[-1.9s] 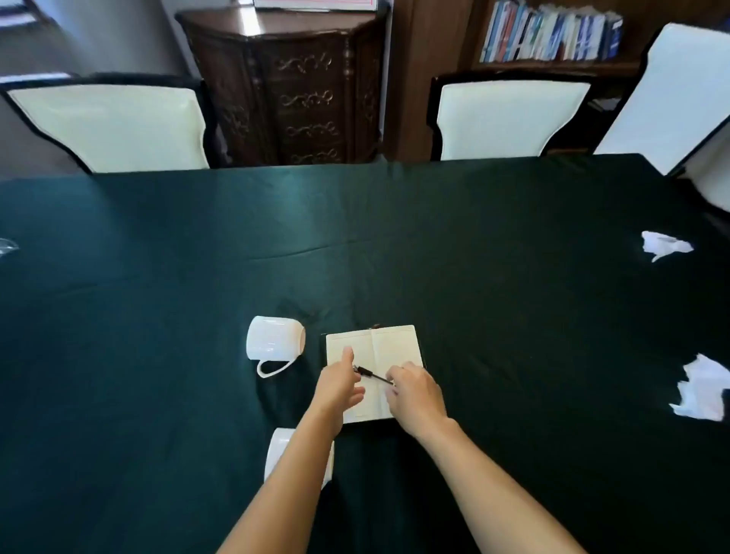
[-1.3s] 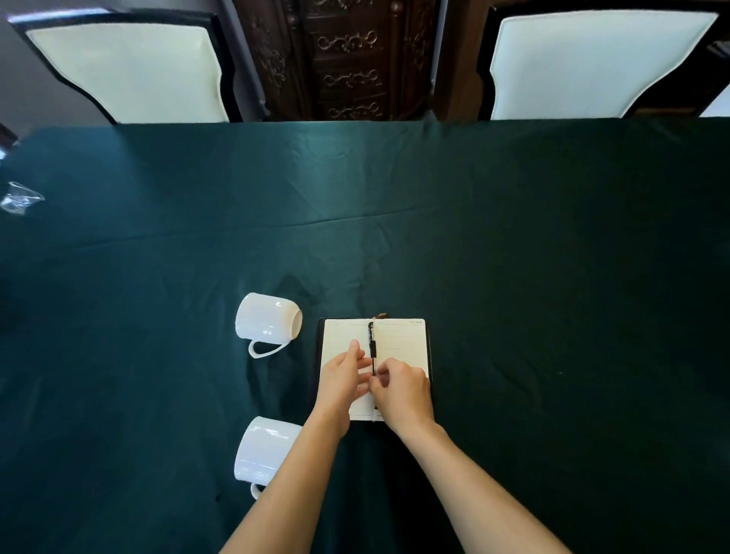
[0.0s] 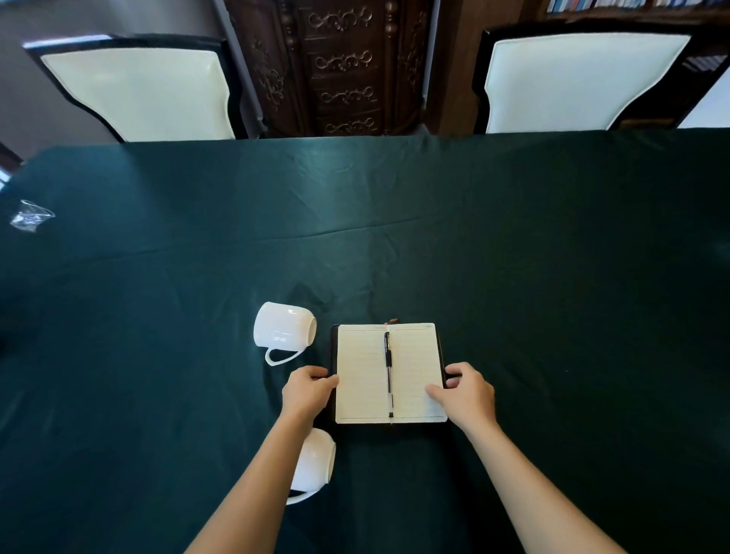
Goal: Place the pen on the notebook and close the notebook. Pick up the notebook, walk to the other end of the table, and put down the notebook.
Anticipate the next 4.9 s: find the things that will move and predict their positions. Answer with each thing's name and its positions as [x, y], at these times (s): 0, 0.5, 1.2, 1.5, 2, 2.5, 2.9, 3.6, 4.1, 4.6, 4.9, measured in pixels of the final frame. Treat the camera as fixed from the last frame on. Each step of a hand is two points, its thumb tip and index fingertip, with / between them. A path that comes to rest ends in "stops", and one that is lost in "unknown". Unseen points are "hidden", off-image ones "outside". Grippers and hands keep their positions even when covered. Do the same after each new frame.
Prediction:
brown leather notebook: [389, 374] [415, 372] [418, 369] [409, 377] [454, 496] hidden hidden hidden hidden hidden hidden
left hand: [336, 377]/[326, 371] [399, 366]/[389, 360] [418, 385]/[425, 364] [403, 388]/[403, 370] [428, 515]/[428, 455] unknown
right hand: [428, 386]/[447, 370] [429, 387]/[446, 376] [436, 360]/[439, 384] [413, 381]/[426, 377] [473, 528]/[479, 508] unknown

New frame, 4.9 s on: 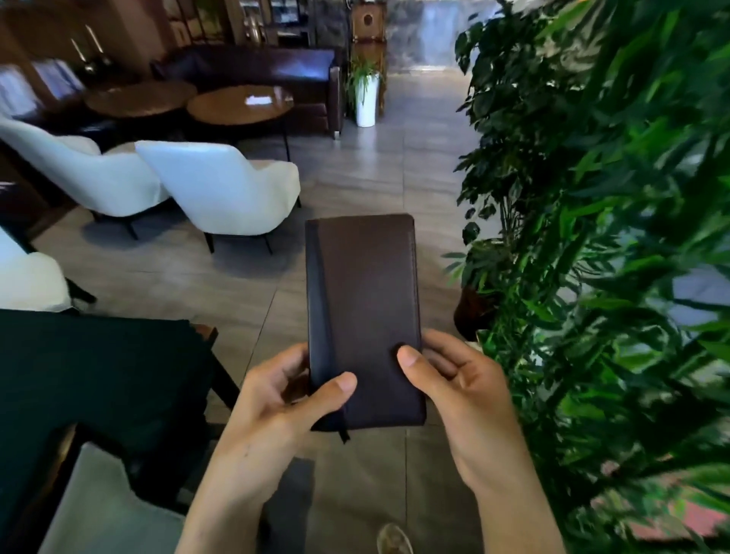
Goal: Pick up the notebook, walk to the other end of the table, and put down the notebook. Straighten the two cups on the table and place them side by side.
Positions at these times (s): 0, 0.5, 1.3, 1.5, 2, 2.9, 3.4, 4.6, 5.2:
brown leather notebook: [365, 322] [320, 245] [95, 249] [77, 276] [76, 336] [105, 362] [97, 360] hidden hidden
left hand: [348, 377]/[353, 348] [317, 283]/[316, 273] [102, 269]/[109, 276] [85, 289]/[79, 299] [93, 341]/[86, 356] [128, 369]/[114, 396] [126, 369]/[96, 372] unknown
right hand: [402, 350]/[399, 323] [360, 264]/[353, 243] [132, 248]/[111, 231] [106, 266]/[98, 257] [97, 321]/[99, 320] [124, 352]/[130, 347] [118, 356]/[98, 357] outside unknown

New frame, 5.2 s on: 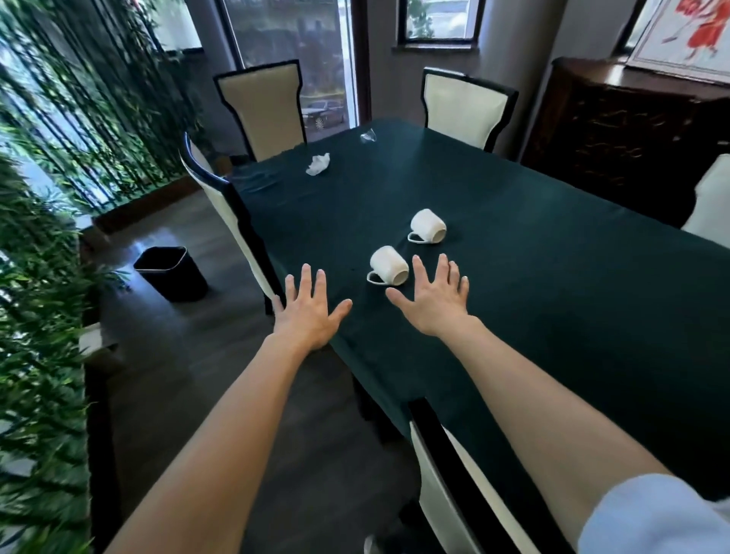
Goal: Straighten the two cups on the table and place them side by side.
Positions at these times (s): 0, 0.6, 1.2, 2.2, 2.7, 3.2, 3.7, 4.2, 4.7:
white mug: [389, 265] [389, 265] [389, 265] [391, 261] [392, 255] [356, 235] [329, 236] stops
left hand: [347, 299]/[317, 270] [318, 259]/[303, 245] [323, 229]/[319, 229] [390, 241]/[390, 259] [389, 243]/[388, 255] [348, 225]/[353, 231] [323, 229]/[325, 233] [326, 228]/[323, 235] [348, 207]/[346, 213]
right hand: [390, 288]/[420, 256] [362, 266]/[383, 241] [360, 256]/[384, 242] [375, 273]/[399, 256] [379, 261]/[404, 250] [336, 239]/[370, 235] [313, 244]/[343, 230] [311, 248]/[341, 233] [337, 248]/[358, 234]

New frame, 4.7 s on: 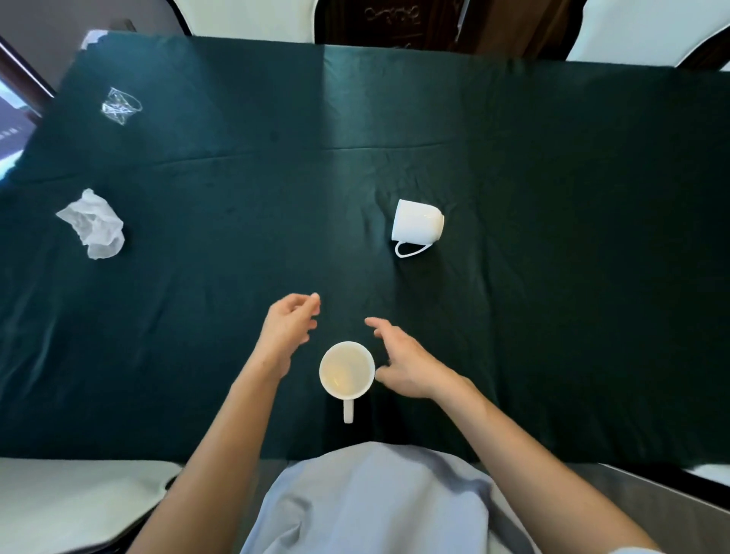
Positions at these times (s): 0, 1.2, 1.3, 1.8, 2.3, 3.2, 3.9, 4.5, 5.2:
white mug: [417, 223] [412, 222] [412, 221] [404, 214] [406, 217] [438, 304] [439, 366] [436, 372] [435, 375]
left hand: [315, 294]/[320, 304] [400, 203]/[405, 221] [395, 204]/[404, 221] [390, 196]/[402, 213] [380, 204]/[395, 217] [411, 303]/[421, 299] [415, 368]/[420, 361] [417, 380]/[416, 364] [331, 426]/[337, 418]
right hand: [379, 372]/[368, 319] [410, 245]/[413, 198] [409, 246]/[412, 199] [409, 246]/[413, 195] [404, 255]/[425, 194] [425, 345]/[447, 272] [425, 397]/[440, 336] [422, 407]/[440, 341] [451, 412]/[456, 409]

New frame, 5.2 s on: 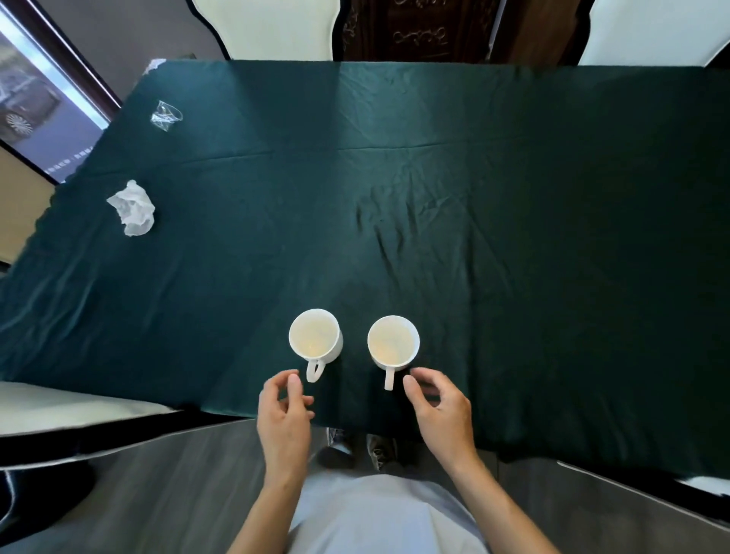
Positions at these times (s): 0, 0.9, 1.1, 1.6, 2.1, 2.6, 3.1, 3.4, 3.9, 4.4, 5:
white mug: [316, 336] [313, 341] [277, 345] outside hidden outside outside outside outside outside outside
white mug: [392, 343] [389, 346] [372, 347] outside outside outside outside outside outside [42, 274] [55, 293]
left hand: [291, 379]/[297, 374] [309, 368]/[327, 380] [272, 376]/[296, 393] outside outside outside outside outside outside outside outside
right hand: [406, 381]/[408, 375] [384, 376]/[378, 383] [365, 380]/[358, 391] outside unknown

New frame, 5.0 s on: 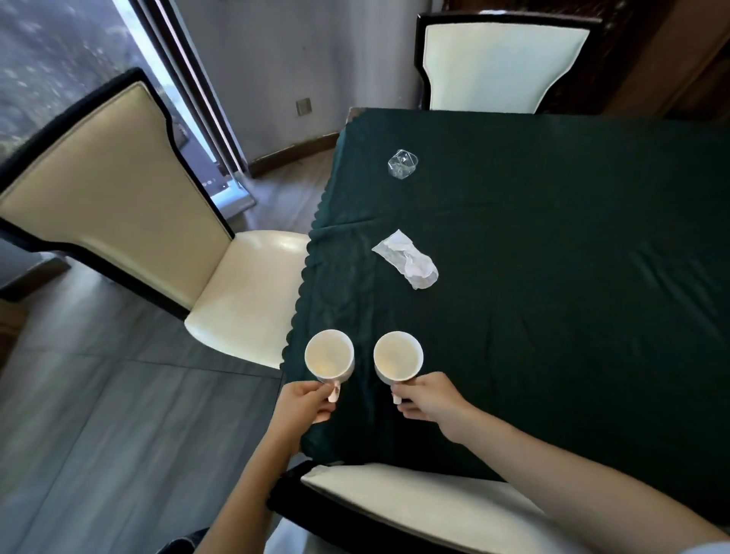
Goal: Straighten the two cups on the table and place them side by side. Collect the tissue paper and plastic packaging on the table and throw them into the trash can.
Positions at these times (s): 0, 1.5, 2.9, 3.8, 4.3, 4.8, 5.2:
white mug: [330, 356] [320, 343] [320, 343] [320, 343] [320, 343] hidden hidden
crumpled white tissue: [406, 259] [394, 270] [399, 242] [479, 245] outside outside hidden
clear plastic packaging: [401, 163] [401, 163] [400, 164] [486, 235] outside hidden hidden
left hand: [330, 386]/[338, 396] [400, 255]/[391, 239] [389, 232]/[388, 227] [477, 235]/[484, 235] outside outside unknown
right hand: [393, 390]/[394, 394] [403, 275]/[397, 276] [400, 165]/[416, 168] [498, 243]/[494, 241] outside unknown

